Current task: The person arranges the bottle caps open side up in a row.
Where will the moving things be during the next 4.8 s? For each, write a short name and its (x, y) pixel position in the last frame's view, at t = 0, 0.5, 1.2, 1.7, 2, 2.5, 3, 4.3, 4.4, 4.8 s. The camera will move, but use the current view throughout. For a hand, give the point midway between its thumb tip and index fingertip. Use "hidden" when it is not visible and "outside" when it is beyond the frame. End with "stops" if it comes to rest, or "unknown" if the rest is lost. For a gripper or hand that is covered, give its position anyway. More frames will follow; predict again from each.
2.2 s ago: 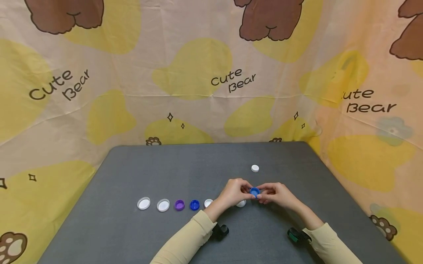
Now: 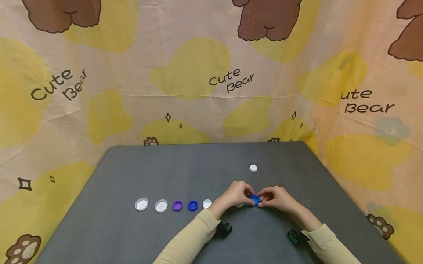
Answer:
small white bottle cap: (253, 169) (253, 169) (253, 169) (254, 168) (254, 168) (253, 168) (253, 167) (256, 177) (257, 178) (260, 184)
left hand: (253, 201) (253, 201) (248, 179) (244, 166) (245, 167) (248, 170) (249, 170) (254, 178) (255, 180) (257, 185)
right hand: (255, 201) (256, 202) (260, 181) (256, 169) (254, 169) (252, 170) (251, 169) (254, 179) (254, 180) (259, 185)

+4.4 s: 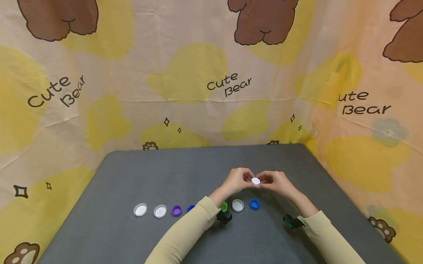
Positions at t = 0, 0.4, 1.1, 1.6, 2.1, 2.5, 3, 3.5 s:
small white bottle cap: (256, 181) (259, 187) (264, 190) (267, 190) (268, 190) (269, 193) (270, 198) (271, 200)
left hand: (254, 183) (257, 188) (261, 193) (265, 191) (266, 192) (268, 195) (268, 200) (268, 203)
right hand: (253, 183) (258, 188) (265, 191) (267, 190) (268, 191) (270, 194) (271, 200) (271, 202)

